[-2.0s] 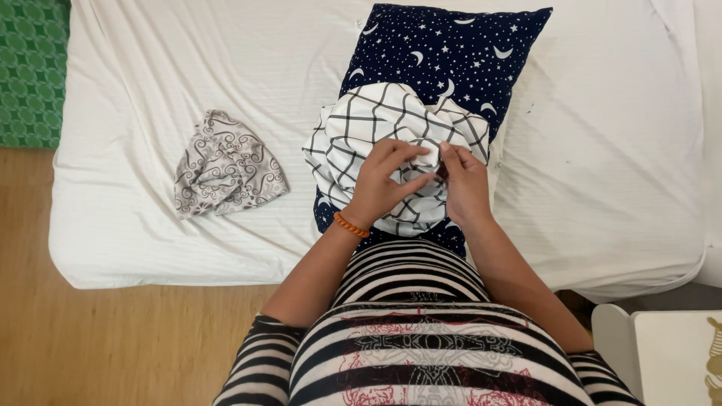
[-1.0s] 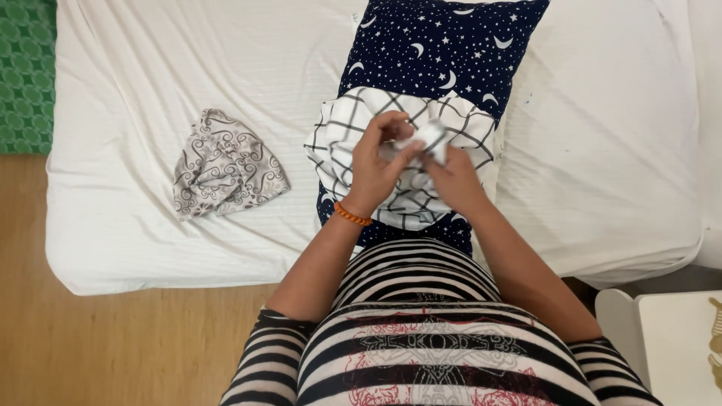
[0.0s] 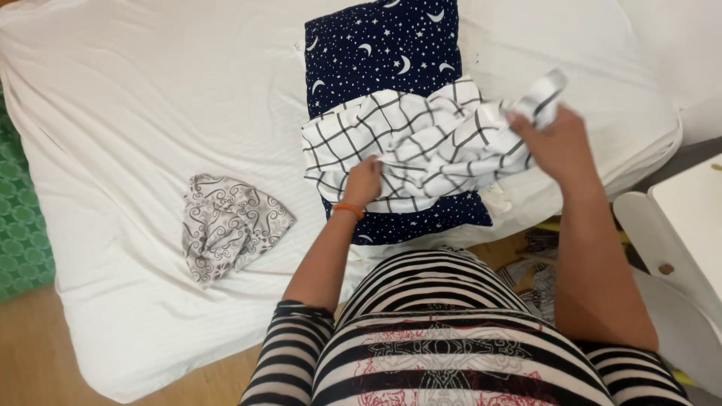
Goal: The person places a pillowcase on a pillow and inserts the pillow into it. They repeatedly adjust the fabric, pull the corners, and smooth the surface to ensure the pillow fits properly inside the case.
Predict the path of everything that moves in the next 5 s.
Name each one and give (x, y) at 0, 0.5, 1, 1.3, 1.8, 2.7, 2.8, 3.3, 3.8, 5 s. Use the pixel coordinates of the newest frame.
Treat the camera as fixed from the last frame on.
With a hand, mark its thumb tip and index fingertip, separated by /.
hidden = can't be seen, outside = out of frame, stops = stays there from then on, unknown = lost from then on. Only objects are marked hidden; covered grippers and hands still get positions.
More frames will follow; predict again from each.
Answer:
white pillowcase with black grid pattern: (423, 144) outside (359, 113) (363, 112) (359, 122) (341, 144) (340, 147) (337, 149) (238, 7) (371, 90)
right hand: (514, 108)/(529, 101) outside (472, 150)/(451, 138) (456, 175)/(440, 158) (422, 129)/(431, 93) (423, 175)/(436, 135) (432, 179)/(443, 144) (410, 136)/(402, 144) unknown

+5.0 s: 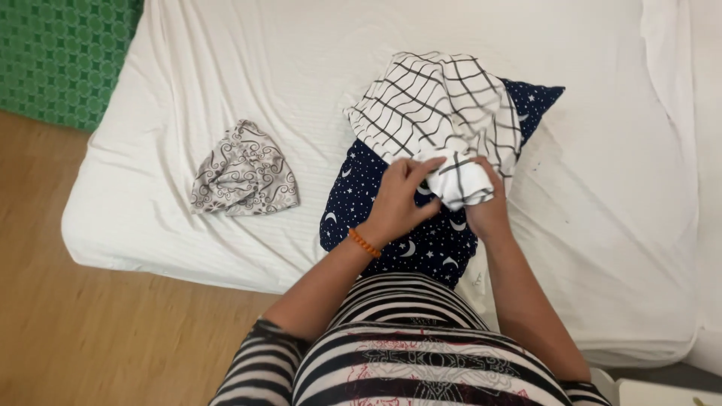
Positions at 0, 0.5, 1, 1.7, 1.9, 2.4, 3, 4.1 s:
white pillowcase with black grid pattern: (442, 124) (497, 162) (464, 206) (460, 105) (468, 127) (478, 131) (480, 118) (485, 155)
navy pillow with moons and stars: (423, 223) (423, 223) (423, 223) (423, 223) (423, 223) (428, 227) (431, 215) (424, 266)
left hand: (435, 200)/(443, 164) (425, 162)/(428, 144) (422, 214)/(425, 195) (389, 135)/(387, 128) (389, 157)/(388, 152) (389, 172)/(358, 141) (396, 160)/(384, 146) (385, 231)/(371, 204)
right hand: (465, 176)/(465, 162) (535, 201)/(546, 173) (526, 219)/(518, 215) (463, 121)/(500, 81) (430, 197)/(446, 160) (450, 208)/(498, 182) (480, 200)/(510, 179) (462, 256)/(494, 233)

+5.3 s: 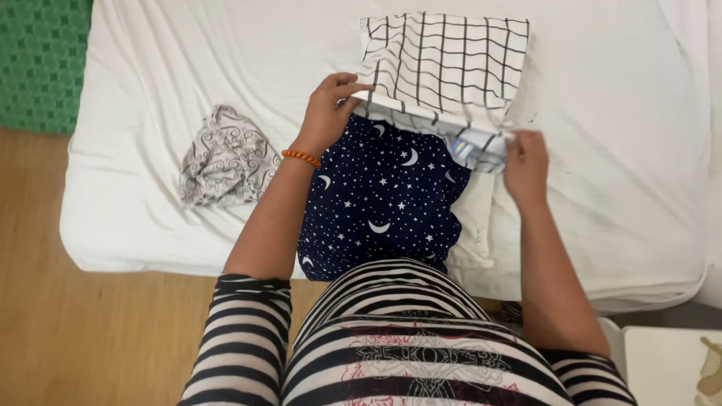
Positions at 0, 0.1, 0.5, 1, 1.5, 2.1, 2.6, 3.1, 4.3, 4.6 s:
white pillowcase with black grid pattern: (442, 79) (440, 74) (413, 57) (433, 30) (410, 57) outside (398, 89) outside (430, 56) (431, 59)
left hand: (361, 99)/(372, 88) (357, 91)/(364, 84) (358, 88)/(368, 78) (403, 117)/(376, 59) (362, 53)/(372, 43) (304, 55)/(328, 55) (326, 130)/(333, 132) outside (352, 106)/(344, 98) (340, 82)/(344, 87)
right hand: (510, 139)/(509, 136) (526, 117)/(523, 111) (426, 126)/(442, 96) (476, 3)/outside (511, 45)/(501, 41) (503, 58)/(500, 44) (479, 133)/(461, 133) outside (440, 161)/(451, 152) (439, 198)/(447, 182)

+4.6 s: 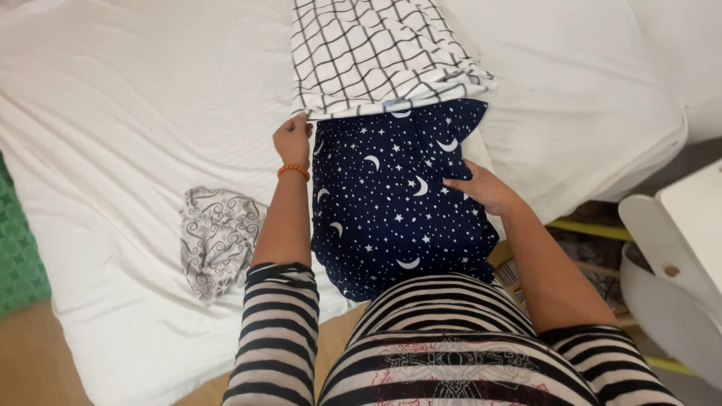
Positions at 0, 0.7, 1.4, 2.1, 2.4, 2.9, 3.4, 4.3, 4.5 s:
white pillowcase with black grid pattern: (381, 56) (391, 68) (391, 68) (391, 68) (391, 68) (381, 73) (372, 73) (394, 76) (394, 78)
navy pillow with moons and stars: (397, 194) (410, 196) (425, 192) (446, 192) (427, 198) (419, 204) (413, 203) (409, 217) (408, 216)
left hand: (303, 113)/(307, 116) (357, 165)/(319, 162) (384, 198)/(359, 185) (408, 189)/(408, 164) (377, 159)/(346, 135) (375, 125)/(365, 127) (372, 138)/(368, 134) (419, 142)/(417, 127) (394, 156)/(396, 142)
right hand: (445, 180)/(444, 161) (452, 192)/(445, 176) (445, 179)/(469, 142) (451, 128)/(502, 101) (447, 158)/(451, 106) (441, 207)/(422, 181) (434, 201)/(422, 175) (414, 178)/(408, 155) (429, 161)/(437, 144)

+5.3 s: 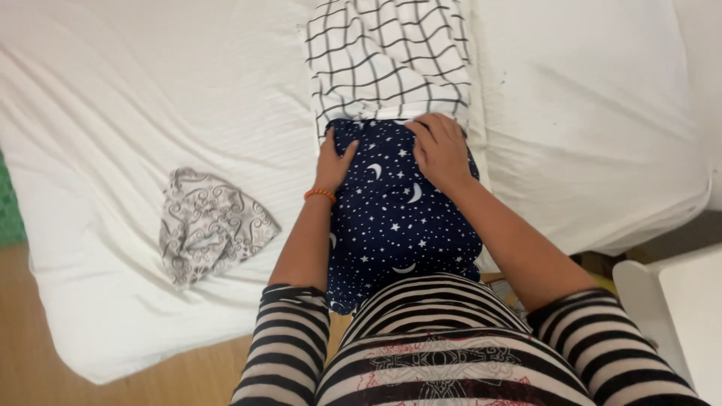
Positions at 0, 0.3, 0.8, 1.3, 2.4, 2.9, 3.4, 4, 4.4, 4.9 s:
white pillowcase with black grid pattern: (389, 62) (388, 61) (390, 73) (391, 90) (404, 105) (417, 98) (419, 99) (403, 111) (399, 117) (397, 130)
navy pillow with moons and stars: (397, 203) (393, 203) (395, 213) (388, 219) (413, 242) (429, 243) (420, 241) (396, 246) (389, 256) (385, 260)
left hand: (357, 144)/(330, 128) (371, 161)/(343, 132) (379, 167)/(371, 141) (317, 168)/(320, 176) (336, 206)/(335, 197) (438, 198)/(413, 160) (404, 204)/(391, 186) (367, 190)/(357, 174) (371, 204)/(368, 196) (354, 222)/(356, 216)
right hand: (417, 141)/(409, 124) (384, 122)/(370, 111) (359, 124)/(358, 121) (394, 178)/(387, 165) (469, 175)/(469, 164) (489, 148)/(482, 138) (480, 160)/(482, 137) (448, 245)/(447, 245) (454, 231)/(451, 216) (443, 233)/(433, 222)

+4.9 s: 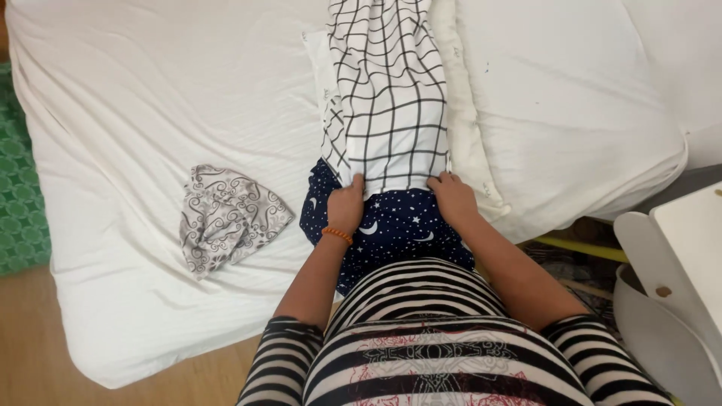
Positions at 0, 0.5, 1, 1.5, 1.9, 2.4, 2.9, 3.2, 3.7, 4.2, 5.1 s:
white pillowcase with black grid pattern: (389, 99) (395, 102) (400, 97) (390, 93) (387, 96) (382, 98) (380, 86) (393, 112) (378, 90) (384, 104) (396, 96)
navy pillow with moons and stars: (389, 226) (382, 234) (379, 224) (381, 223) (379, 227) (380, 224) (389, 212) (382, 225) (371, 218) (363, 225) (394, 225)
left hand: (358, 191)/(359, 185) (373, 204)/(375, 192) (327, 159)/(322, 148) (339, 149)/(329, 151) (328, 163)/(340, 164) (346, 164)/(351, 176) (363, 174)/(369, 185) (376, 181)/(381, 190) (333, 165)/(336, 175) (307, 142)/(322, 147) (343, 172)/(359, 171)
right hand: (442, 192)/(431, 183) (383, 188)/(380, 158) (406, 194)/(403, 167) (413, 197)/(414, 170) (416, 190)/(426, 155) (420, 175)/(422, 151) (420, 103)/(405, 77) (372, 83)/(378, 79) (344, 160)/(335, 139) (361, 184)/(350, 179) (335, 126)/(329, 113)

